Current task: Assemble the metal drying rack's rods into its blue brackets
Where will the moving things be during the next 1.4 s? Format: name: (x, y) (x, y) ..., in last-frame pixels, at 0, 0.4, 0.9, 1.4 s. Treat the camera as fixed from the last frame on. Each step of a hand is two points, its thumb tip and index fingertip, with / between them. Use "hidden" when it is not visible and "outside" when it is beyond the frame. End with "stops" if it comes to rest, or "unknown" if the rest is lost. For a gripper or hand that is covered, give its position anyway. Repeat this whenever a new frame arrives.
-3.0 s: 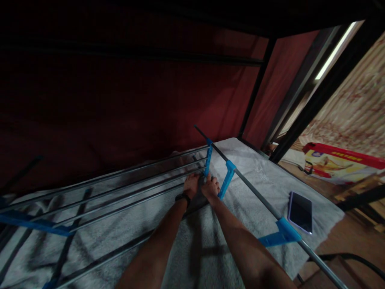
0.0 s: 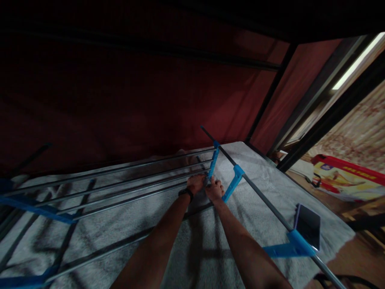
left hand: (203, 179)/(207, 178) (198, 183)/(201, 181) (198, 183)/(201, 181) (196, 187)/(199, 176)

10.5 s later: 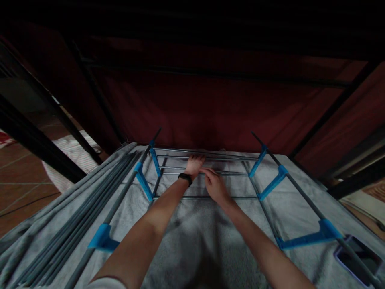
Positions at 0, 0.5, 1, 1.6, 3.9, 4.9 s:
rack side frame with blue brackets: (300, 191) (300, 191) (300, 191) (300, 191) (300, 191) (362, 200)
rack side frame with blue brackets: (122, 195) (122, 195) (122, 195) (123, 196) (140, 180) (143, 178)
thin metal rod: (208, 159) (203, 157) (201, 158) (203, 157) (214, 166) (214, 166)
right hand: (206, 176)/(196, 171) (175, 164)/(169, 159) (169, 162)/(164, 159) (167, 161)/(164, 161) (250, 203)/(245, 193) outside

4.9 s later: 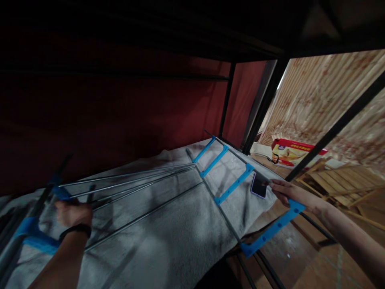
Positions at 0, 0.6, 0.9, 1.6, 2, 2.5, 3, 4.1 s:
rack side frame with blue brackets: (237, 157) (219, 158) (215, 159) (214, 160) (215, 158) (215, 162) (221, 158) (220, 164)
rack side frame with blue brackets: (9, 257) outside outside outside stops
thin metal rod: (135, 173) (135, 173) (135, 173) (135, 173) (135, 176) (133, 176) (131, 172) (123, 164)
left hand: (85, 203)/(69, 201) (80, 207)/(66, 206) (74, 204)/(66, 207) unknown
right hand: (267, 187)/(265, 191) (256, 197)/(250, 197) (250, 199)/(245, 191) (228, 179)/(226, 164) (219, 169)/(217, 160) (217, 170)/(214, 168) (219, 163)/(215, 157) (205, 156)/(202, 154)

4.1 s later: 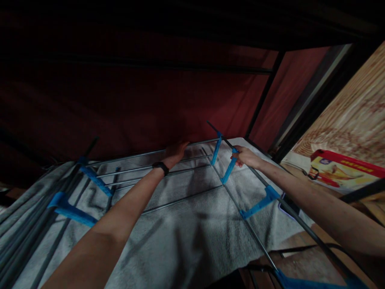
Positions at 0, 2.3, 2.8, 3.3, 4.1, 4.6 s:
rack side frame with blue brackets: (251, 170) (248, 173) (244, 173) (244, 174) (249, 174) (245, 172)
thin metal rod: (168, 174) (168, 174) (168, 174) (168, 174) (160, 177) (156, 176)
thin metal rod: (153, 153) (154, 153) (151, 152) (145, 154) (148, 151) (148, 151)
left hand: (186, 147)/(189, 144) (197, 148)/(200, 144) (198, 148)/(204, 145) (197, 147)/(201, 145) (188, 174)/(191, 172) (185, 174)/(192, 169)
right hand: (232, 157)/(229, 154) (217, 146)/(215, 144) (219, 149)/(219, 146) (215, 149)/(213, 147) (213, 147)/(214, 146) (210, 147)/(213, 145)

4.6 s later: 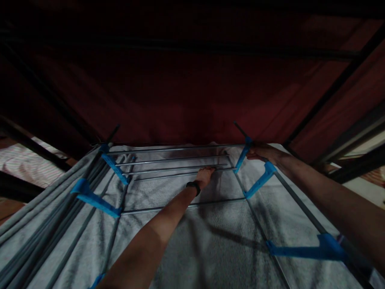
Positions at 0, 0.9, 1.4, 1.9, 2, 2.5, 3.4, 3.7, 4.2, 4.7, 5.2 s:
rack side frame with blue brackets: (292, 195) (296, 194) (297, 191) (299, 193) (299, 192) (299, 192) (299, 193) (300, 193) (301, 192) (300, 195) (299, 197)
thin metal rod: (189, 205) (189, 205) (189, 205) (189, 205) (189, 205) (189, 205) (189, 205) (189, 205) (181, 207) (179, 206) (175, 207)
left hand: (208, 176)/(215, 171) (208, 178)/(217, 172) (209, 178)/(217, 173) (209, 178)/(216, 173) (209, 177)/(216, 172) (209, 177)/(217, 172) (212, 176)/(218, 172) (214, 177)/(219, 172) (225, 202)/(233, 199) (223, 200)/(233, 195) (220, 204)/(231, 199)

